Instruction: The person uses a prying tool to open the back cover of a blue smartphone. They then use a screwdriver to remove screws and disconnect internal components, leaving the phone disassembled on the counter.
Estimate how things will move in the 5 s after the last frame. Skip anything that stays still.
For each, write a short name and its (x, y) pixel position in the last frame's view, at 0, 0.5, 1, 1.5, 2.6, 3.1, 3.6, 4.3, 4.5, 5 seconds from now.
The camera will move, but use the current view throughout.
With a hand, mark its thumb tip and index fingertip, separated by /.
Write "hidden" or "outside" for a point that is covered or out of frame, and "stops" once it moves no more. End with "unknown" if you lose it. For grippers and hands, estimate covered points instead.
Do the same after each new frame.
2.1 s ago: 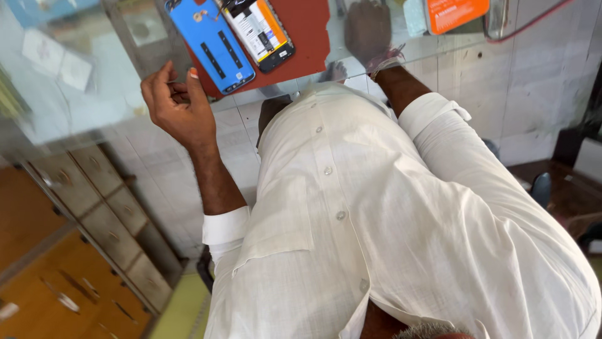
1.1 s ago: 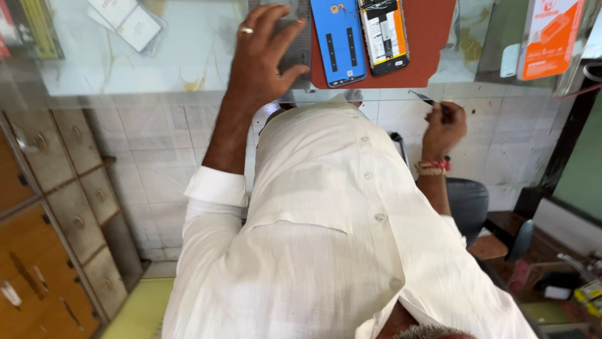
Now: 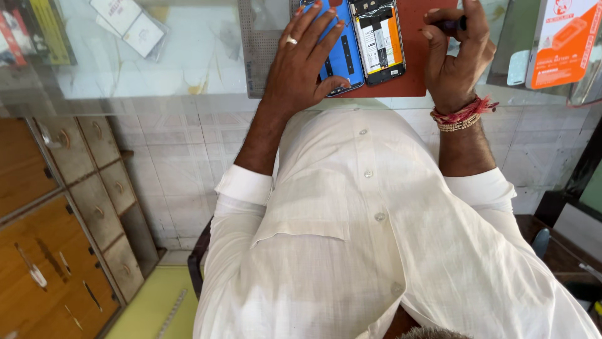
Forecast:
blue phone back cover: (337, 45) (316, 33) (319, 30) (314, 33) (311, 39) (307, 41) (315, 39) (312, 41) (314, 41) (319, 42)
opened smartphone with exposed battery: (378, 36) (360, 29) (361, 29) (357, 30) (355, 33) (353, 35) (359, 30) stops
dark-handled precision screwdriver: (451, 25) outside outside outside (354, 2) outside outside outside outside (345, 14)
left hand: (352, 86)/(339, 27) (351, 81)/(341, 30) (353, 85)/(344, 30) (354, 88)/(344, 29) (351, 85)/(343, 27) (351, 85)/(341, 28) (337, 59)/(316, 11) (319, 35)/(300, 6) (316, 31)/(302, 10) (326, 40)/(319, 29)
right hand: (427, 20)/outside outside outside (344, 4)/outside (335, 10)/outside (346, 3)/outside (345, 4)/outside (344, 7)/outside outside (341, 18)/outside

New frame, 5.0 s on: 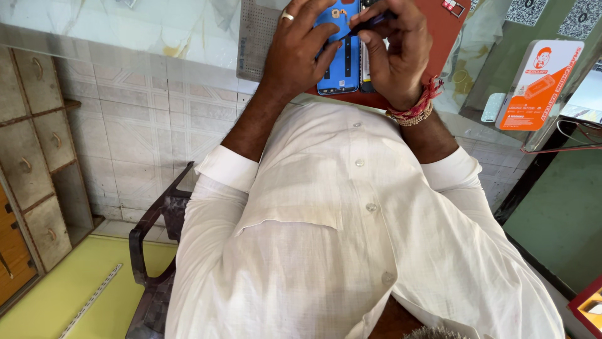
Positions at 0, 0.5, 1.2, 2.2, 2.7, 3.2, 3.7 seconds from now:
dark-handled precision screwdriver: (369, 24) (381, 5) outside hidden outside outside outside
left hand: (337, 43)/(333, 31) (329, 34)/(327, 27) (316, 31)/(323, 23) (349, 59)/(353, 12) (350, 51)/(342, 7) (342, 46)/outside (324, 30)/outside
right hand: (363, 26)/outside outside (363, 5)/outside outside outside (379, 0)/outside outside

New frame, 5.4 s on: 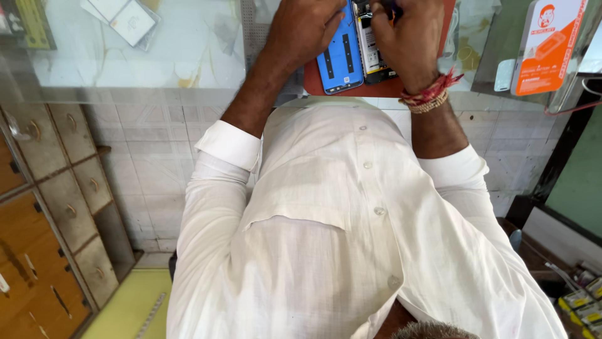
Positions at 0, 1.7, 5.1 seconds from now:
blue phone back cover: (337, 45) (336, 35) (424, 35)
opened smartphone with exposed battery: (373, 36) hidden (427, 32)
dark-handled precision screwdriver: (388, 7) hidden (436, 36)
left hand: (342, 17)/(343, 6) (324, 18)/(328, 3) (453, 82)/(420, 88)
right hand: (381, 7)/(381, 4) (362, 7)/(362, 16) outside

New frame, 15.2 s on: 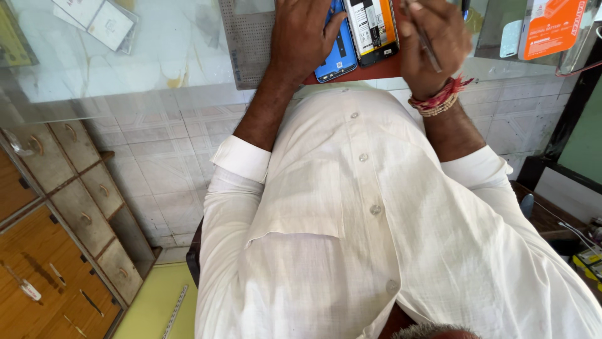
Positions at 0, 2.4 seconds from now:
opened smartphone with exposed battery: (371, 23) (351, 29)

